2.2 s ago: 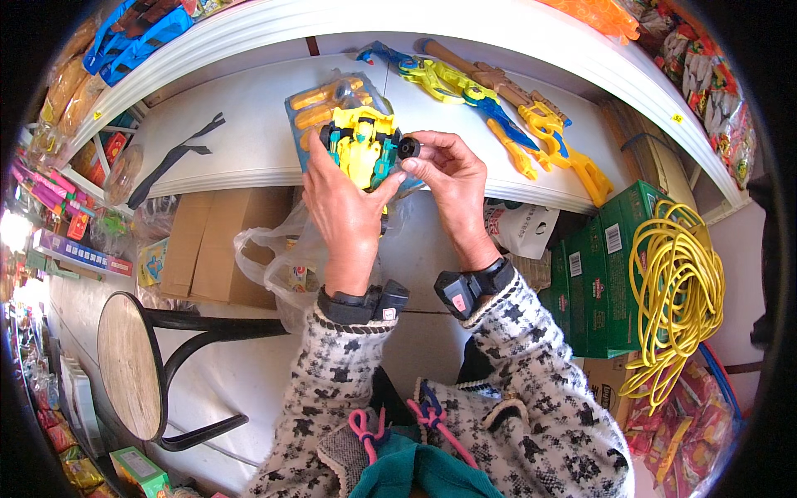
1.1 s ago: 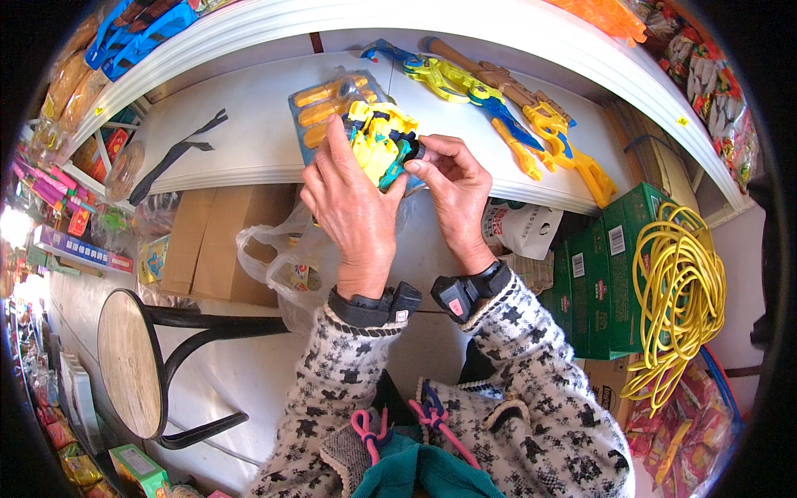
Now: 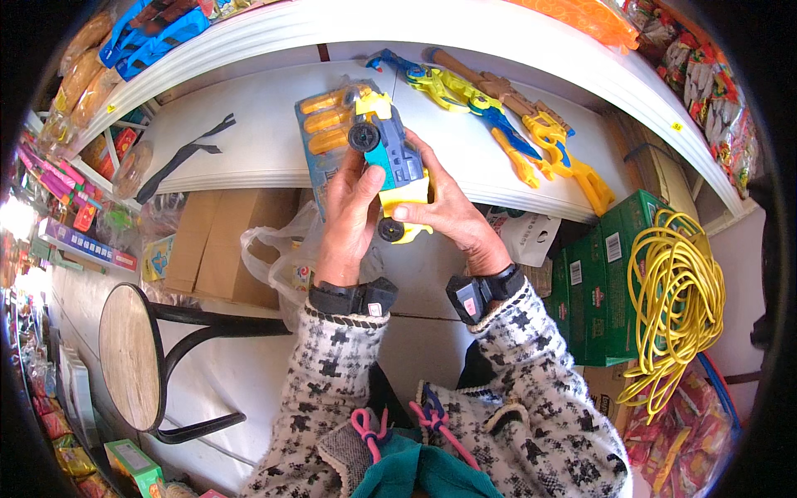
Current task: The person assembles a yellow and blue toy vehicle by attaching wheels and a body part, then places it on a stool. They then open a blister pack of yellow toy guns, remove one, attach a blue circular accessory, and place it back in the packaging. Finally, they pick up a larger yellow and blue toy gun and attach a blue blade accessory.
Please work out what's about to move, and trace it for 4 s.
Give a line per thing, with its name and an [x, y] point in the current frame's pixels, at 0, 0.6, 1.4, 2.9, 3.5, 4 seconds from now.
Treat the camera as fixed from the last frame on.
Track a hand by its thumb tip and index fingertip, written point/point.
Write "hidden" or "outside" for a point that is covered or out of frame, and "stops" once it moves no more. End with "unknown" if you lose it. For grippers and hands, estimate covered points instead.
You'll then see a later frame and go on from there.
yellow and blue toy car: [390, 159] [396, 166] [389, 172] [342, 192] [338, 189] [326, 178]
black toy wheel: [364, 136] [366, 148] hidden hidden [400, 208] [386, 234]
left hand: [378, 170]/[373, 136] [380, 168]/[354, 132] [343, 159]/[344, 148] [332, 167]/[332, 158] [326, 158]/[314, 150] [329, 158]/[305, 153]
right hand: [389, 215]/[405, 135] [393, 213]/[407, 134] [387, 211]/[391, 155] [408, 308]/[409, 304] [386, 214]/[388, 212] [349, 243]/[363, 213]

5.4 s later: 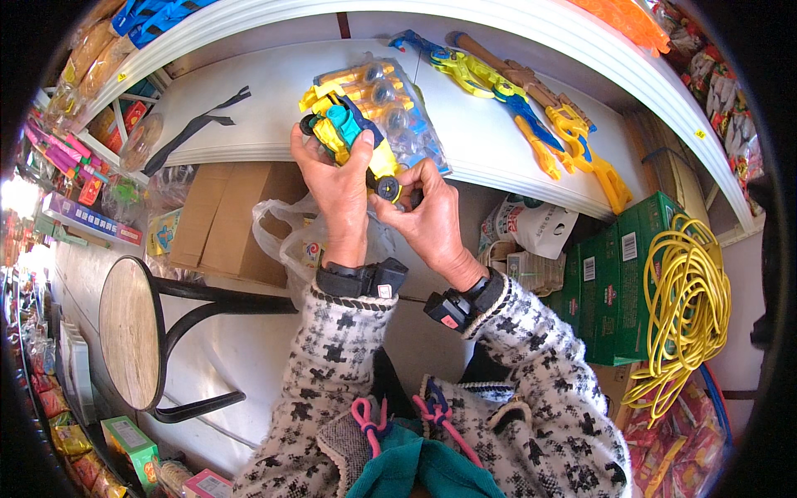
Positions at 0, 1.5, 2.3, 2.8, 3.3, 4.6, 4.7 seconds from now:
yellow and blue toy car: [351, 139] [395, 128] [403, 124] [406, 126] [399, 125] [409, 134] [408, 134]
black toy wheel: [415, 197] [435, 134] [439, 133] [440, 137] [435, 135] [394, 114] [394, 114]
left hand: [368, 134]/[307, 124] [420, 155]/[347, 110] [408, 160]/[363, 99] [408, 164]/[366, 103] [408, 158]/[360, 102] [393, 139]/[353, 106] [392, 139]/[356, 107]
right hand: [374, 199]/[406, 185] [441, 138]/[438, 122] [433, 146]/[442, 123] [434, 149]/[442, 131] [423, 150]/[438, 130] [402, 176]/[416, 120] [402, 175]/[419, 119]

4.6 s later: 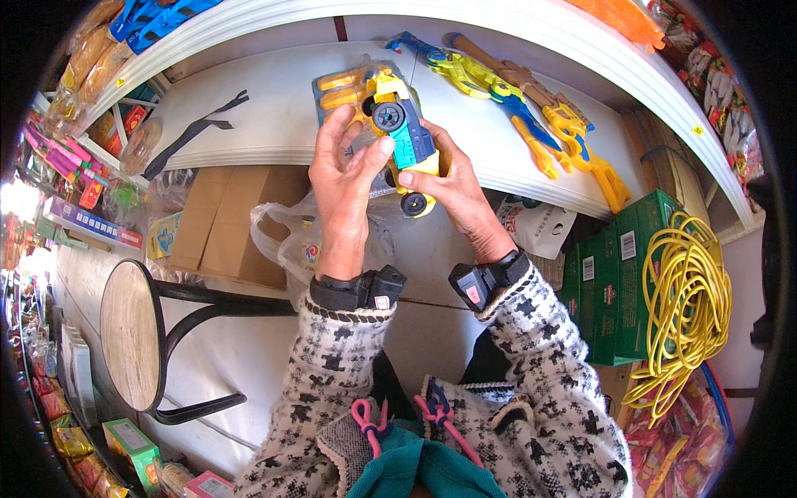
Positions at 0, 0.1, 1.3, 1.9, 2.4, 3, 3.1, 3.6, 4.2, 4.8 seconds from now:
yellow and blue toy car: [403, 137] [403, 137] [403, 131] [405, 129] [406, 130] [406, 127] [406, 127] [407, 124] [400, 124] [382, 153]
black toy wheel: [389, 117] [388, 117] [369, 149] [369, 143] [369, 138] [369, 135] [367, 135] [365, 132] [363, 137] [349, 156]
left hand: [388, 142]/[348, 110] [386, 142]/[351, 111] [305, 140]/[374, 116] [302, 138]/[369, 112] [354, 141]/[365, 114] [367, 141]/[354, 120] [367, 142]/[354, 121] [362, 140]/[353, 119] [361, 145]/[348, 129] [346, 153]/[349, 116]
right hand: [397, 179]/[412, 123] [397, 178]/[415, 121] [413, 177]/[433, 108] [409, 176]/[435, 108] [403, 178]/[437, 112] [399, 177]/[435, 113] [399, 177]/[436, 113] [407, 173]/[442, 109] [406, 177]/[437, 110] [386, 205]/[401, 129]

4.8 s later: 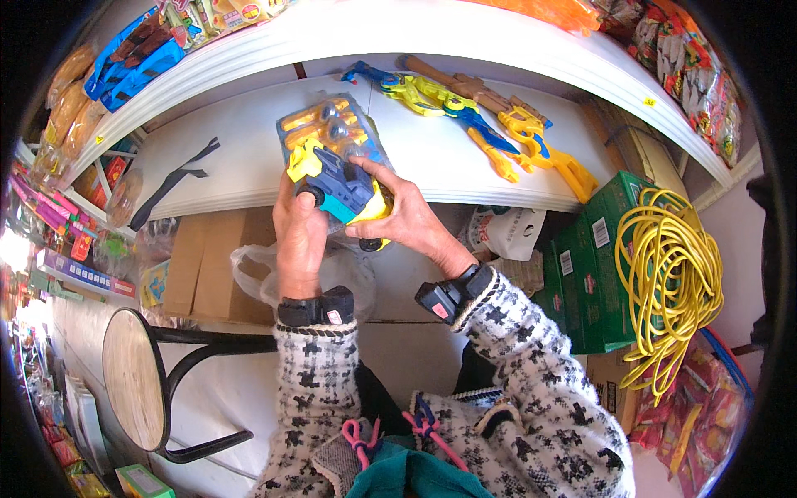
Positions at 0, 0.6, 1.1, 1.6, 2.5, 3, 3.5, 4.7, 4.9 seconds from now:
yellow and blue toy car: [339, 187] [327, 197] [293, 223] [268, 260] [282, 244] [276, 254] [113, 388] [126, 415] [126, 415]
black toy wheel: [309, 194] [295, 201] [258, 239] [257, 240] [254, 243] hidden hidden hidden hidden
blue blister pack of yellow toys: [336, 143] [336, 143] [336, 143] [336, 143] [336, 143] [336, 143] [336, 143] [358, 173] [361, 171]
left hand: [304, 192]/[306, 156] [288, 195]/[295, 167] [250, 234]/[265, 201] [208, 281]/[236, 205] [239, 267]/[260, 198] [239, 247]/[247, 208] [120, 365]/[96, 362] [229, 269]/[193, 243] [327, 246]/[305, 228]
right hand: [349, 235]/[355, 161] [333, 243]/[343, 170] [308, 266]/[315, 186] [309, 284]/[307, 215] [309, 280]/[311, 211] [305, 279]/[305, 214] [306, 290]/[293, 224] [393, 169]/[396, 149] [399, 158]/[408, 133]

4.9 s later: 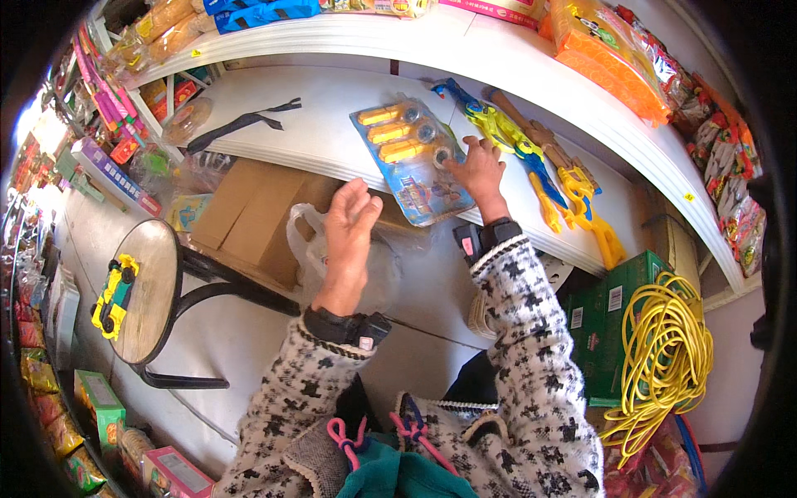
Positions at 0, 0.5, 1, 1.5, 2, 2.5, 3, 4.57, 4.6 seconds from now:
blue blister pack of yellow toys: [413, 161] [374, 167] [378, 170] [379, 175] [381, 181] [375, 177] [377, 172] [374, 180] [374, 181]
small blue round spinning top: hidden hidden hidden [453, 120] [497, 190] [538, 191] hidden hidden hidden
lime and blue dinosaur grabber toy: [519, 146] [519, 146] [519, 146] [519, 146] [519, 146] [519, 146] [522, 160] [460, 160] [460, 160]
left hand: [375, 200]/[357, 182] [368, 209]/[348, 194] [362, 220]/[349, 210] [344, 227]/[341, 199] [327, 220]/[327, 198] [322, 214]/[323, 201] [334, 200]/[337, 202] [319, 206]/[329, 205] [318, 205]/[329, 205]
right hand: [448, 162]/[463, 145] [418, 142]/[425, 136] [441, 109]/[434, 93] [451, 120]/[453, 105] [505, 172]/[493, 171] [523, 187]/[529, 187] [540, 191]/[549, 175] [536, 222]/[547, 223] [537, 223]/[549, 224]

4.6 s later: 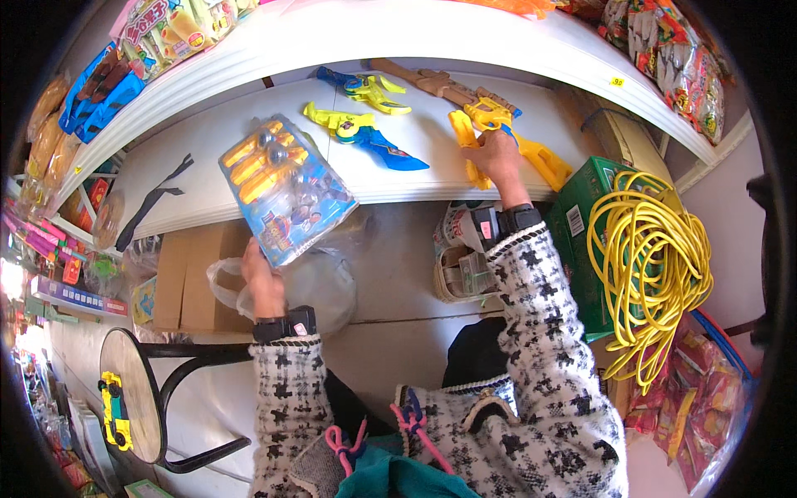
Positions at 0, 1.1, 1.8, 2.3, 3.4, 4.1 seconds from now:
small yellow toy launcher: [470, 149] [393, 172] [434, 144] [373, 162] [395, 166] [407, 170]
small blue round spinning top: hidden hidden hidden [413, 161] hidden [448, 166]
right hand: [465, 154]/[479, 149] [389, 172]/[394, 161] [437, 150]/[442, 132] [401, 166]/[388, 142] [419, 171]/[412, 158] [442, 187]/[442, 168]

